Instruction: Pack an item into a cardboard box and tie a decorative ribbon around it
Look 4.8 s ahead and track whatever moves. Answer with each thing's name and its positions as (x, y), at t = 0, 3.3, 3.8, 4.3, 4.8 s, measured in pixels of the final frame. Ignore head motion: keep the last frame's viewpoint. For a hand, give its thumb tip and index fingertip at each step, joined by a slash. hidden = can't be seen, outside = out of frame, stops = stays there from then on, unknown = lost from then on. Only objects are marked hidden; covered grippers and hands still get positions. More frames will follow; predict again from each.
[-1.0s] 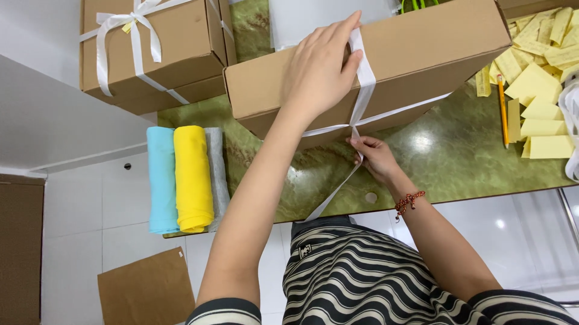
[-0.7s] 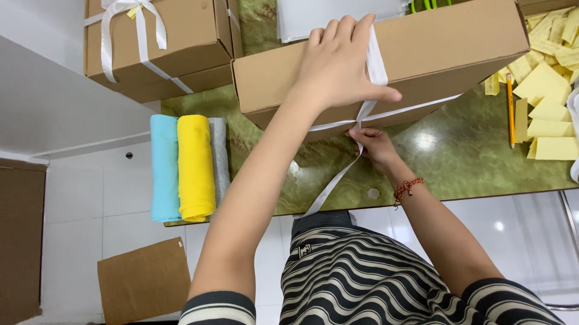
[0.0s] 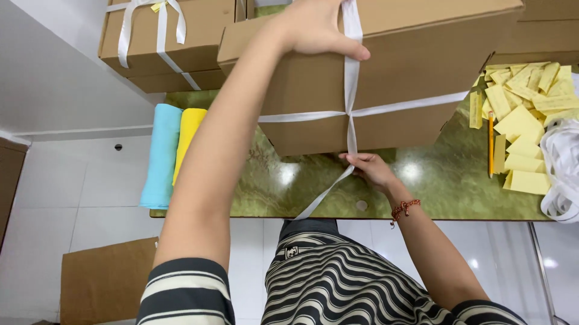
brown cardboard box: (362, 77) (323, 85) (316, 134) (332, 135) (352, 118)
white satin ribbon: (350, 114) (298, 138) (286, 184) (328, 101) (353, 106)
left hand: (365, 58)/(353, 17) (252, 42)/(237, 0) (293, 160)/(309, 73) (331, 163)/(330, 104) (346, 160)/(357, 147)
right hand: (347, 158)/(341, 158) (346, 105)/(335, 105) (370, 22)/(359, 17) outside (384, 60)/(376, 48)

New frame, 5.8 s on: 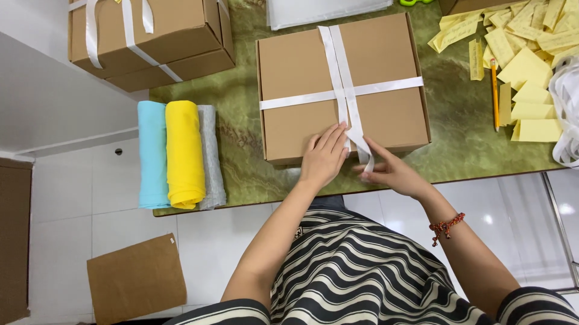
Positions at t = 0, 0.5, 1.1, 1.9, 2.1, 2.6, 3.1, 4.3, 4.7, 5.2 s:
white satin ribbon: (346, 93) (339, 92) (339, 92) (339, 92) (339, 92) (323, 88) (327, 87) (333, 87) (335, 86) (331, 80)
left hand: (348, 147)/(347, 131) (284, 108)/(272, 95) (260, 103)/(266, 110) (287, 114)/(260, 95) (338, 122)/(314, 90) (341, 128)/(324, 93) (340, 127)/(323, 93) (341, 111)/(322, 92) (342, 99)/(336, 100) (338, 90)/(328, 96)
right hand: (362, 177)/(363, 137) (428, 90)/(433, 79) (418, 85)/(409, 97) (413, 83)/(421, 70) (361, 68)/(362, 55) (316, 31)/(312, 33) outside (334, 31)/(328, 33) (338, 34)/(328, 33) (338, 35)/(329, 33)

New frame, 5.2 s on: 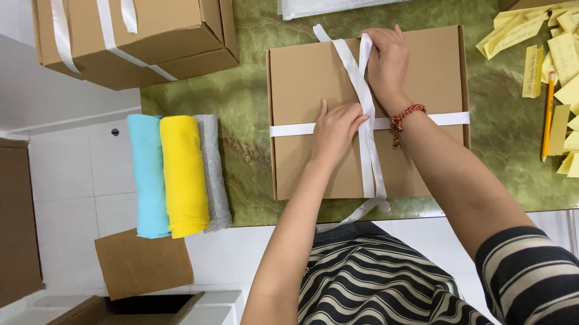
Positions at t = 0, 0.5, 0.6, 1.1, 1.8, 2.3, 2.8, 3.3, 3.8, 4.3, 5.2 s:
white satin ribbon: (366, 125) (366, 126) (367, 127) (376, 133) (399, 167) (380, 143) (364, 133) (363, 136) (371, 131) (385, 140) (384, 166)
left hand: (367, 116)/(354, 122) (362, 113)/(355, 118) (359, 111)/(355, 117) (358, 112)/(356, 110) (427, 176)/(416, 170) (402, 80)/(397, 81) (347, 102)/(351, 97) (354, 122)/(357, 116) (376, 148)/(374, 137) (379, 148)/(378, 148) (358, 202)/(367, 162)
right hand: (371, 39)/(359, 36) (376, 35)/(363, 34) (378, 36)/(366, 33) (386, 134)/(377, 124) (427, 111)/(414, 96) (391, 121)/(392, 123) (387, 66)/(378, 72) (383, 78)/(375, 85) (376, 97)/(373, 98) (397, 146)/(393, 122) (393, 237)/(390, 243)

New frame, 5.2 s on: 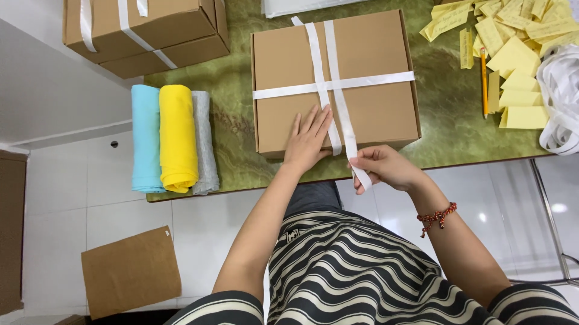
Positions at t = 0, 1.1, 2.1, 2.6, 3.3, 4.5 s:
white satin ribbon: (333, 86) (335, 66) (331, 66) (334, 68) (340, 70) (331, 57)
left hand: (328, 153)/(331, 112) (335, 106)/(324, 77) (324, 76)/(326, 89) (343, 107)/(342, 110) (310, 92)/(316, 94) (328, 26)/(327, 27)
right hand: (351, 161)/(350, 168) (348, 94)/(345, 96) (338, 91)/(334, 102) (335, 76)/(331, 72) (345, 73)/(337, 80) outside

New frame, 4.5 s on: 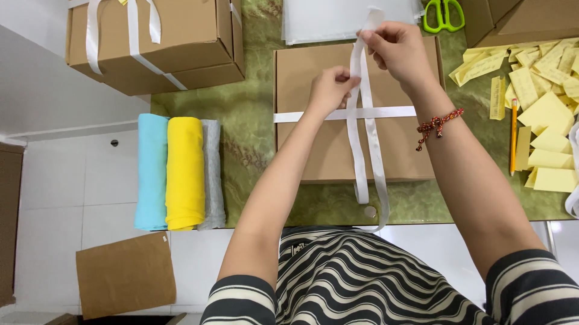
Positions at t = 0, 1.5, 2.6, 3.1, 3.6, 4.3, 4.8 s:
white satin ribbon: (360, 112) (366, 113) (356, 117) (383, 131) (368, 140) stops
left hand: (359, 79)/(358, 78) (392, 119)/(382, 121) (348, 126)/(347, 113) (367, 142)/(383, 133) (355, 148)/(368, 137) (356, 148)/(369, 143) (351, 150)/(368, 143)
right hand: (364, 35)/(365, 44) (363, 75)/(358, 78) (369, 67)/(363, 75) (413, 80)/(406, 88) (469, 134)/(486, 119) (380, 144)/(388, 143) (395, 133)/(392, 143)

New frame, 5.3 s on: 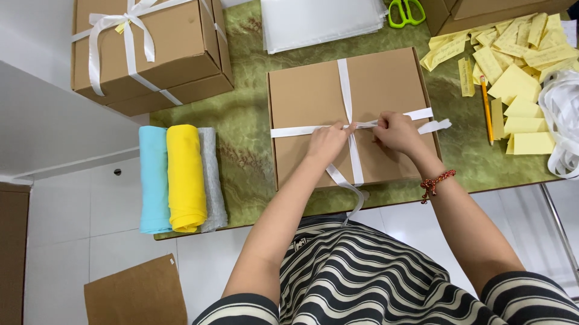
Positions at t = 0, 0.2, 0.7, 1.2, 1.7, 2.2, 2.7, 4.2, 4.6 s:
brown cardboard box: (352, 122) (352, 122) (352, 122) (352, 122) (352, 122) (350, 146) (352, 151) stops
white satin ribbon: (352, 125) (352, 126) (352, 125) (351, 126) (347, 126) (349, 149) (350, 145) (347, 158) (350, 157)
left hand: (338, 136)/(354, 128) (339, 135)/(354, 127) (338, 135)/(355, 127) (336, 136)/(354, 127) (338, 132)/(346, 117) (329, 153)/(326, 155) (348, 125)/(354, 129) (353, 153)/(358, 146) (353, 153)/(352, 146)
right hand: (373, 134)/(379, 135) (372, 126)/(380, 130) (376, 118)/(377, 134) (374, 130)/(377, 126) (381, 137)/(382, 141) (389, 144)/(388, 153) (382, 125)/(380, 139) (355, 157)/(350, 143) (361, 156)/(366, 142)

